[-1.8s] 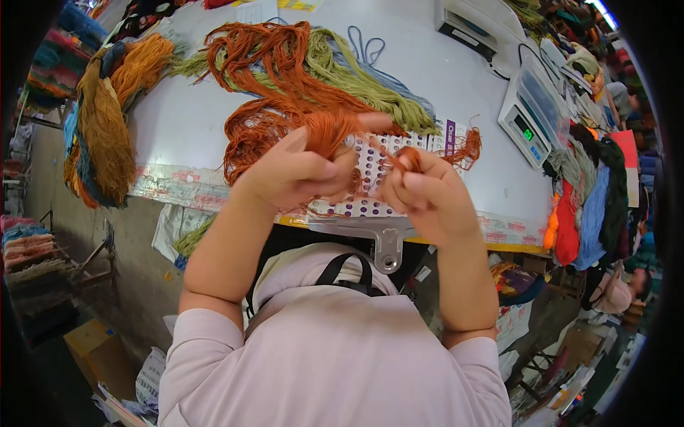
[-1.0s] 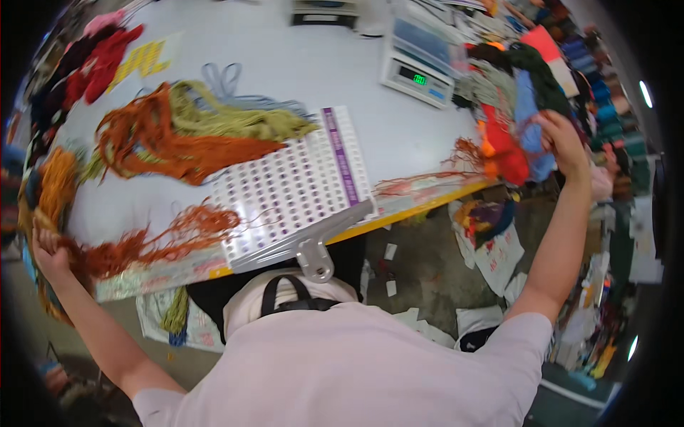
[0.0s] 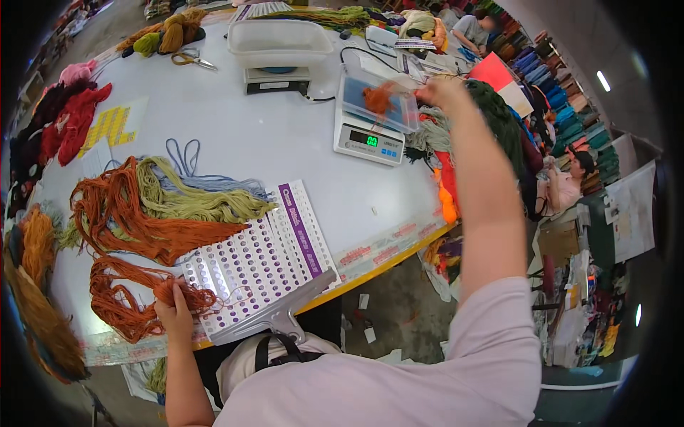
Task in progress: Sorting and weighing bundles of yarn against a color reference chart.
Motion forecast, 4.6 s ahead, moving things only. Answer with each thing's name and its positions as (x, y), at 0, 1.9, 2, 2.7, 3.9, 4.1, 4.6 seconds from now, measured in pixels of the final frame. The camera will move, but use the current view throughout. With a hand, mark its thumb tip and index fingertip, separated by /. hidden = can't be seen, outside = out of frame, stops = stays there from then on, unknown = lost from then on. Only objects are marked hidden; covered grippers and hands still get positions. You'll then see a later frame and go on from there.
rust-orange yarn skein: (135, 296) (162, 302) (162, 302) (159, 314) (158, 321) (155, 319) (131, 288)
small bunch of rust-orange yarn: (381, 98) (279, 249) (279, 251) (255, 278) (254, 284) (259, 283) (427, 182)
left hand: (179, 278)/(184, 276) (240, 270)/(257, 258) (239, 272)/(254, 257) (233, 310)/(243, 264) (224, 314)/(239, 273) (206, 322)/(239, 288) (33, 282)/(33, 278)
right hand: (447, 81)/(445, 82) (267, 290)/(261, 281) (268, 291)/(261, 283) (263, 293)/(259, 296) (271, 301)/(263, 296) (303, 298)/(283, 280) (522, 164)/(517, 164)

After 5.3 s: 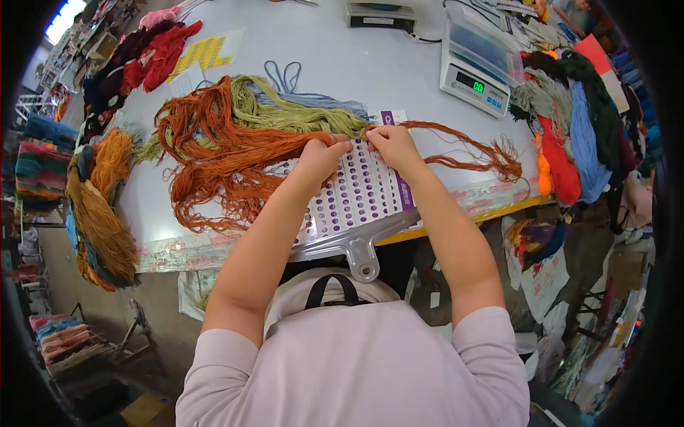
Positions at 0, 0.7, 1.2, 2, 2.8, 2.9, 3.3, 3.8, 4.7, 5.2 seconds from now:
rust-orange yarn skein: (235, 184) (227, 174) (234, 179) (222, 181) (222, 176) (249, 179) (241, 192) (195, 170) (200, 181) (198, 176)
small bunch of rust-orange yarn: (465, 147) (464, 150) (463, 151) (433, 160) (334, 129) (300, 131) (302, 144) (278, 145) hidden hidden
left hand: (351, 147)/(352, 148) (320, 121)/(314, 117) (353, 142)/(349, 144) (289, 110)/(295, 110) (304, 114)/(292, 116) (237, 114)/(227, 120) (226, 145)/(220, 152) (152, 88)/(153, 88) (256, 172)/(267, 118) (225, 177)/(260, 132)
right hand: (370, 133)/(368, 142) (370, 134)/(367, 136) (365, 138)/(366, 140) (367, 146)/(367, 141) (365, 146)/(365, 136) (370, 145)/(372, 139) (377, 136)/(380, 133) (367, 144)/(367, 130) (284, 170)/(285, 168) (315, 150)/(305, 149)

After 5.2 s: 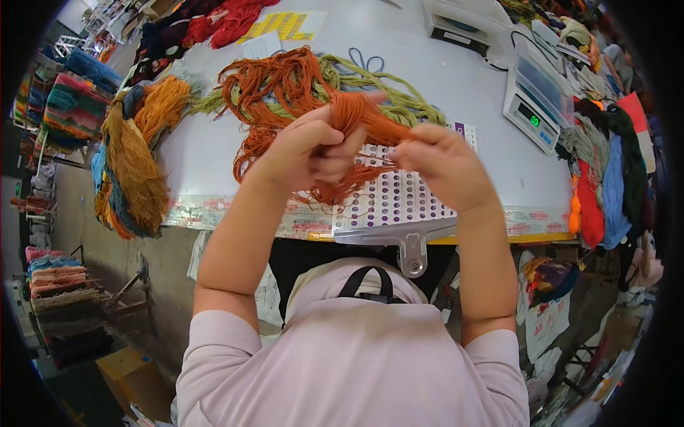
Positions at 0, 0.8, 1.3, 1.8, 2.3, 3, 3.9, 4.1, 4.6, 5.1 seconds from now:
rust-orange yarn skein: (299, 128) (223, 194) (263, 193) (288, 189) (270, 179) (255, 169) (271, 172) (320, 153) (328, 162) (320, 167)
small bunch of rust-orange yarn: (393, 131) (532, 219) (548, 159) (554, 91) (549, 93) (551, 96) (548, 96) (556, 106) (481, 129) (464, 134)
left hand: (335, 136)/(371, 106) (109, 135)/(110, 131) (225, 159)/(221, 172) (334, 210)/(332, 190) (293, 138)/(297, 134) (225, 79)/(241, 66) (229, 142)/(240, 133) (296, 123)/(310, 119) (407, 143)/(432, 135) (390, 143)/(422, 142)
right hand: (420, 137)/(408, 134) (612, 203)/(606, 200) unknown

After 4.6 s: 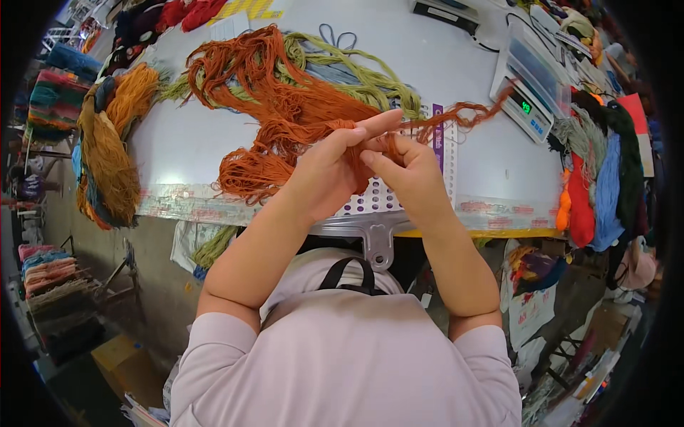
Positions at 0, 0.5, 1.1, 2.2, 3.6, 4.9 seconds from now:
rust-orange yarn skein: (273, 155) (264, 160) (273, 156) (294, 139) (291, 132) (275, 143)
small bunch of rust-orange yarn: (454, 115) (430, 121) (533, 148) (501, 154) (492, 151) (341, 108)
left hand: (361, 132)/(395, 120) (339, 132)/(382, 129) (140, 120)/(139, 118) (419, 137)/(404, 138) (378, 92)/(386, 92) (248, 76)/(241, 86)
right hand: (368, 158)/(366, 156) (382, 156)/(380, 153) (614, 204)/(613, 211) (423, 126)/(418, 128) (428, 134)/(429, 127) (424, 135)/(429, 126)

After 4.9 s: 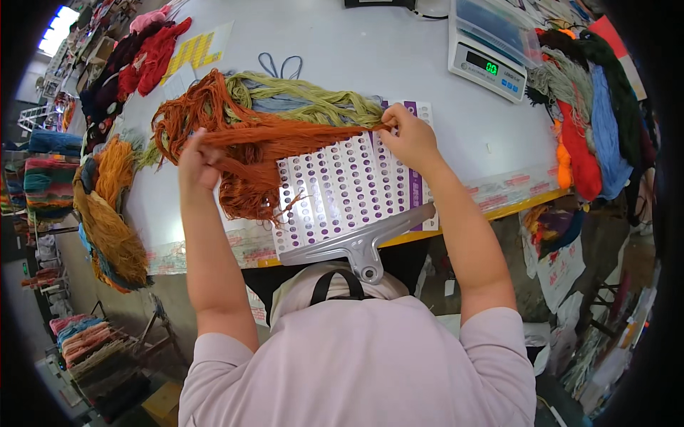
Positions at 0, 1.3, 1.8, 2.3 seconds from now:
rust-orange yarn skein: (246, 184) (230, 167) (194, 164) (180, 200)
small bunch of rust-orange yarn: hidden hidden (246, 168) (449, 142)
clipped white and purple thread cards: (355, 184) (314, 214) stops
left hand: (201, 130)/(198, 141) (257, 184)/(270, 134) (210, 161)/(240, 129) (69, 214)/(71, 199)
right hand: (387, 133)/(390, 121) (281, 180)/(277, 183) (267, 181)/(260, 182) (574, 125)/(565, 114)

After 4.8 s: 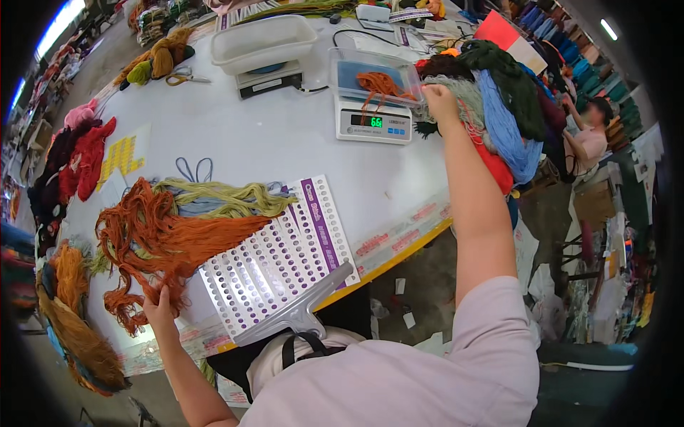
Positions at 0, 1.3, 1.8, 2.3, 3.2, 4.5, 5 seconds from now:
rust-orange yarn skein: (134, 299) (177, 311) (173, 325) (171, 324) (146, 307) (181, 291) (177, 290)
small bunch of rust-orange yarn: (379, 85) (302, 206) (267, 256) (265, 261) (436, 168) (377, 191) (350, 190)
left hand: (162, 285)/(162, 280) (253, 263)/(273, 256) (253, 289)/(252, 254) (247, 286)/(251, 248) (62, 297)/(58, 285) (267, 198)/(264, 205) (277, 205)/(275, 197)
right hand: (422, 88)/(425, 90) (267, 274)/(268, 274) (271, 288)/(264, 297) (276, 283)/(266, 293) (539, 131)/(529, 125) (307, 209)/(305, 197) (315, 207)/(312, 190)

